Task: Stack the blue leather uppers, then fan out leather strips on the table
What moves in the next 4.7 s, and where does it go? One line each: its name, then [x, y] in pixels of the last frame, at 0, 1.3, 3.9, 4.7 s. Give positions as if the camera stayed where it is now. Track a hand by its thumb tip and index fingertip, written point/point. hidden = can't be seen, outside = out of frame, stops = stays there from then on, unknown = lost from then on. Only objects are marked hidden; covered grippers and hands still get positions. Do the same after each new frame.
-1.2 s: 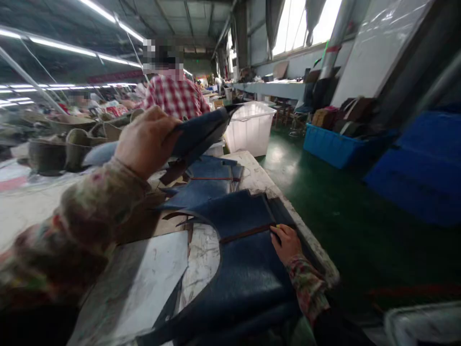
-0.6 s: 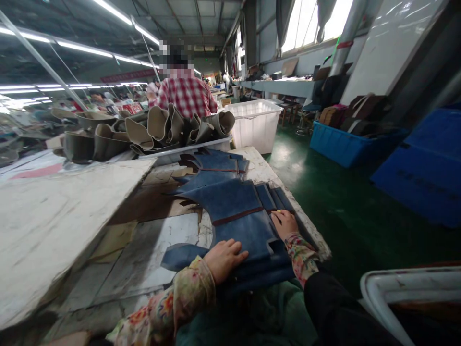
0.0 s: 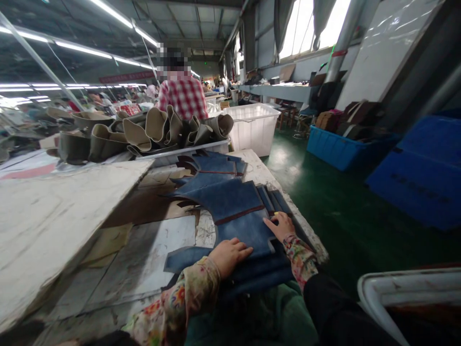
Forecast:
blue leather upper: [238, 213] [234, 221] [222, 225] [232, 221]
left hand: [243, 259]/[253, 251] [256, 274]/[251, 257] [233, 261]/[234, 258] [246, 262]/[251, 257]
right hand: [266, 220]/[272, 223] [256, 183]/[256, 174] unknown

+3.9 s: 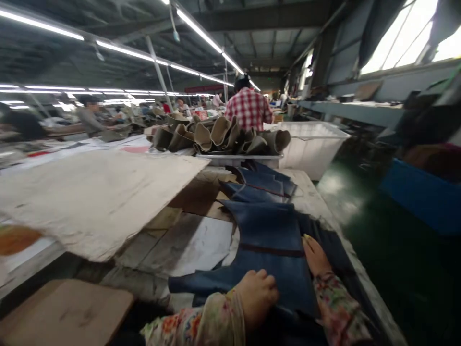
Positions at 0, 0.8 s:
left hand: [274, 301]/[275, 297] [287, 309]/[293, 306]

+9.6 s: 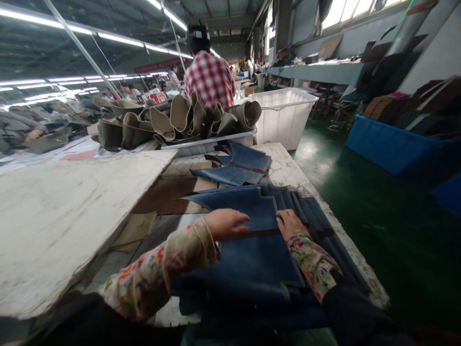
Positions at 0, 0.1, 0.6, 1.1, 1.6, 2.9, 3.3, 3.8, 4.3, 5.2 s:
blue leather upper: [241, 165] [241, 165] [245, 162] [244, 194] [243, 236] [241, 227] stops
left hand: [246, 230]/[248, 222] [228, 194]/[231, 185] [226, 164]/[226, 165] unknown
right hand: [279, 219]/[275, 215] [279, 219]/[275, 217] [279, 217]/[274, 216] [279, 218]/[276, 216] [281, 219]/[277, 216] [272, 220]/[275, 216] stops

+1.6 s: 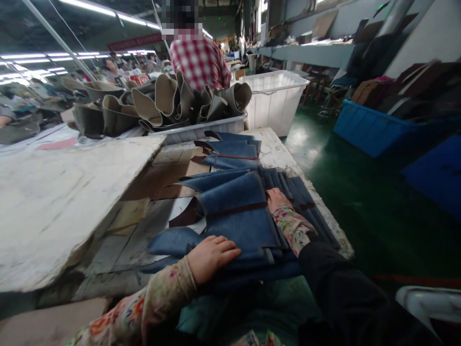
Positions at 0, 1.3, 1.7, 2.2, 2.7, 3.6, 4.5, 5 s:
blue leather upper: [232, 156] [232, 156] [232, 156] [232, 156] [232, 156] [232, 156] [231, 147] [231, 143]
left hand: [232, 260]/[242, 255] [201, 181]/[200, 183] [211, 167]/[206, 161] [214, 176]/[210, 175] [220, 170]/[214, 168] [230, 156]/[232, 154] [250, 155]/[255, 138] [229, 145]/[224, 128]
right hand: [270, 197]/[267, 194] [261, 197]/[264, 195] stops

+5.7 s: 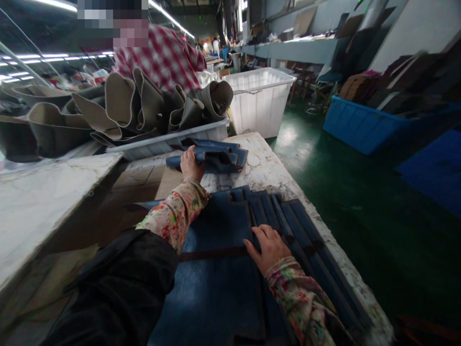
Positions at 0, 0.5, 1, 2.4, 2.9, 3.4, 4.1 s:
blue leather upper: [210, 159] [150, 119] [122, 116] [102, 151] [61, 163] [200, 252] [195, 258]
blue leather upper: hidden hidden hidden [223, 168] [224, 173] [224, 179] [224, 179]
left hand: [203, 159]/[193, 147] [84, 55]/[79, 44] outside outside outside outside outside
right hand: [249, 241]/[253, 230] [249, 242]/[253, 231] [248, 243]/[253, 231] [233, 181]/[237, 182] [261, 176]/[257, 170] [238, 242]/[245, 255] [233, 259]/[241, 255]

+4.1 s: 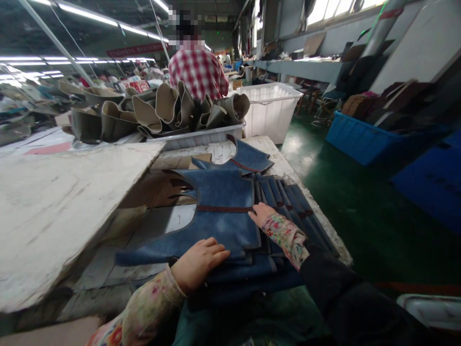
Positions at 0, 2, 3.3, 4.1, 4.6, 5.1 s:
blue leather upper: [246, 160] [178, 13] [206, 211] [216, 215] stops
left hand: [220, 263]/[231, 257] [223, 244]/[224, 232] [209, 253]/[217, 238] [202, 257]/[218, 246] [202, 255]/[215, 240] [199, 256]/[214, 243]

